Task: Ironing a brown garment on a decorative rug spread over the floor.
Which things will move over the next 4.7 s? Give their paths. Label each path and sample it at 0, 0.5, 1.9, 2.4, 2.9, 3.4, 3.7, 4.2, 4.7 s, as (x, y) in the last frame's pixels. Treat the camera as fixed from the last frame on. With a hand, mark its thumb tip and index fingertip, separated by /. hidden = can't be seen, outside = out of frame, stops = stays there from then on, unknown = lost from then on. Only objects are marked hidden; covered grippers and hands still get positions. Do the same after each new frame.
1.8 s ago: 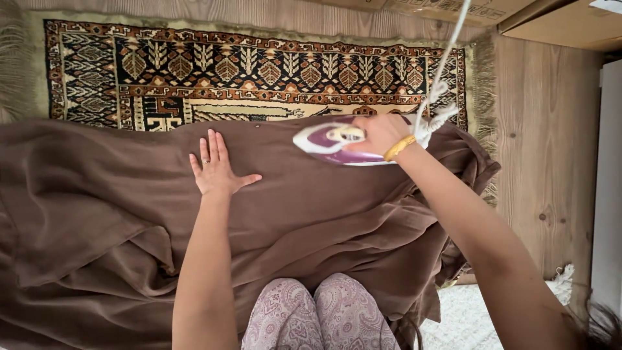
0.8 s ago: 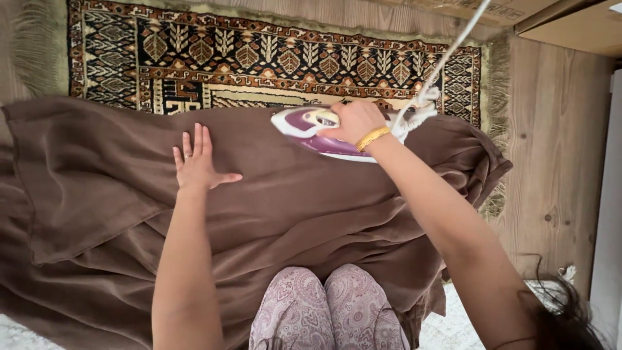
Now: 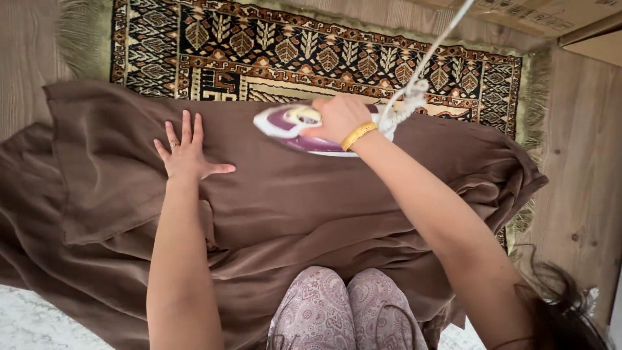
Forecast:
purple and white steam iron: (316, 129) (314, 135) (455, 142) (469, 146) (424, 152) (374, 164) (344, 170) (293, 173) (258, 177)
brown garment: (277, 206) (277, 206) (277, 206) (277, 206) (277, 206) (277, 206) (277, 206) (277, 206) (225, 207)
left hand: (233, 176)/(197, 115) (232, 172)/(193, 111) (222, 170)/(181, 111) (216, 175)/(173, 114) (248, 210)/(222, 170) (209, 235)/(155, 199) (194, 250)/(124, 228) (141, 221)/(73, 225) (132, 226)/(100, 213)
right hand: (302, 134)/(321, 115) (301, 148)/(313, 127) (463, 152)/(464, 130) (479, 167)/(469, 151) (429, 171)/(425, 157) (376, 179)/(376, 160) (345, 180)/(345, 162) (292, 179)/(293, 164) (254, 172)/(257, 156)

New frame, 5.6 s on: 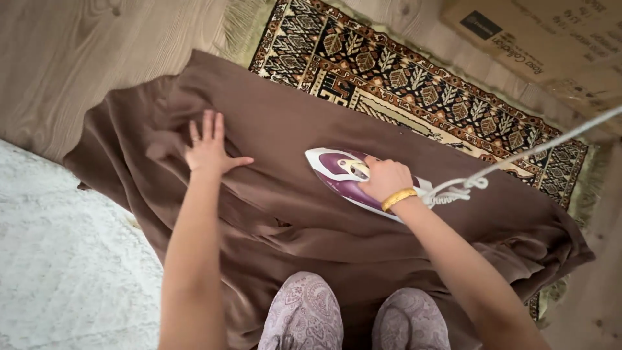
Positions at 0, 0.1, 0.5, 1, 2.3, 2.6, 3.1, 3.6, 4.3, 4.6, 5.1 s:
purple and white steam iron: (362, 182) (355, 176) (319, 138) (294, 109) (318, 122) (266, 98) (235, 79) (265, 92) (288, 147) (305, 166) (379, 150)
left hand: (252, 164)/(218, 114) (244, 169)/(204, 120) (237, 143)/(202, 106) (247, 135)/(215, 96) (233, 175)/(184, 149) (237, 176)/(196, 147) (242, 180)/(191, 152) (235, 180)/(182, 147) (230, 185)/(190, 154) (230, 188)/(189, 156) (231, 190)/(189, 156)
right hand: (359, 181)/(368, 165) (356, 175)/(366, 161) (320, 137)/(332, 126) (294, 106)/(302, 98) (315, 146)/(326, 128) (267, 120)/(286, 109) (244, 104)/(263, 93) (268, 117)/(286, 100) (279, 132)/(300, 122) (297, 167)/(307, 148) (356, 138)/(377, 130)

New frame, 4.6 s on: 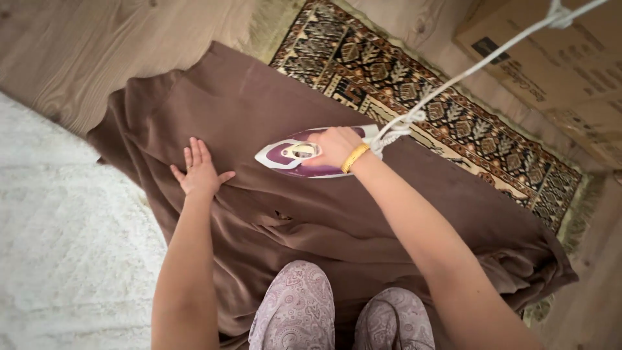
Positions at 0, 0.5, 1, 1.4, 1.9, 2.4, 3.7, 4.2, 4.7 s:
purple and white steam iron: (313, 154) (383, 149) (502, 159) (549, 105) (507, 102) (514, 118) stops
brown garment: (296, 199) (296, 199) (296, 199) (296, 199) (296, 199) (296, 199) (365, 212) (350, 209) (349, 203)
left hand: (235, 176)/(199, 139) (235, 178)/(199, 139) (230, 180)/(193, 140) (228, 181)/(190, 142) (229, 181)/(191, 142) (230, 173)/(210, 142) (335, 103)/(339, 95) (283, 95)/(276, 93) (373, 199)/(379, 178)
right hand: (304, 160)/(316, 144) (366, 140)/(387, 136) (500, 164)/(514, 147) (536, 124)/(563, 112) (492, 127)/(511, 114) (483, 174)/(494, 160) (621, 209)/outside (559, 212)/(566, 186) (539, 257)/(551, 263)

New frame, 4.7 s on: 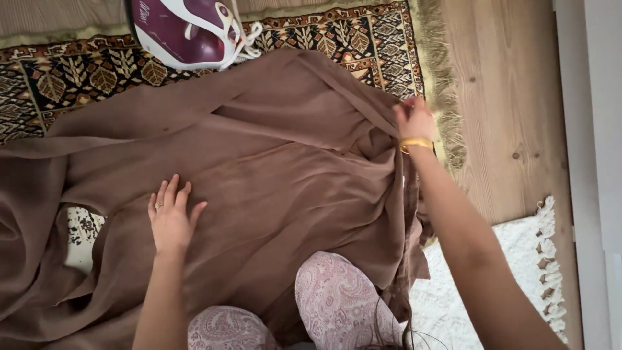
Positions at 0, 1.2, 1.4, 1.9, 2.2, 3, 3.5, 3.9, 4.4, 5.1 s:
brown garment: (233, 199) (212, 266) (225, 257) (244, 275) (239, 295) (212, 217) (220, 208) (216, 217) stops
left hand: (205, 204)/(188, 183) (185, 228)/(156, 200) (272, 202)/(252, 167) (232, 264)/(222, 258) outside (114, 152)/(110, 148) (247, 224)/(197, 186) (221, 257)/(182, 198) (252, 267)/(248, 239) (274, 187)/(246, 147)
right hand: (391, 110)/(404, 105) (400, 135)/(398, 116) (423, 160)/(411, 145) (509, 178)/(513, 170) unknown

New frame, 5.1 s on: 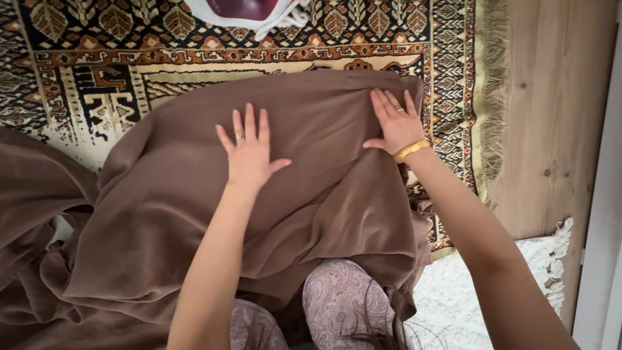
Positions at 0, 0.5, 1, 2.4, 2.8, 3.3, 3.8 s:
purple and white steam iron: (241, 12) (241, 12) (241, 12) (241, 12) (241, 12) (241, 12) outside
brown garment: (243, 199) (242, 185) (239, 178) (254, 195) stops
left hand: (288, 162)/(265, 111) (251, 101)/(231, 73) (236, 84)/(218, 71) (293, 154)/(279, 89) (292, 154)/(269, 90) (288, 151)/(265, 97) (288, 150)/(266, 93)
right hand: (367, 141)/(373, 91) (361, 111)/(367, 79) (367, 63)/(370, 61) (373, 137)/(381, 74) (316, 30)/outside outside outside

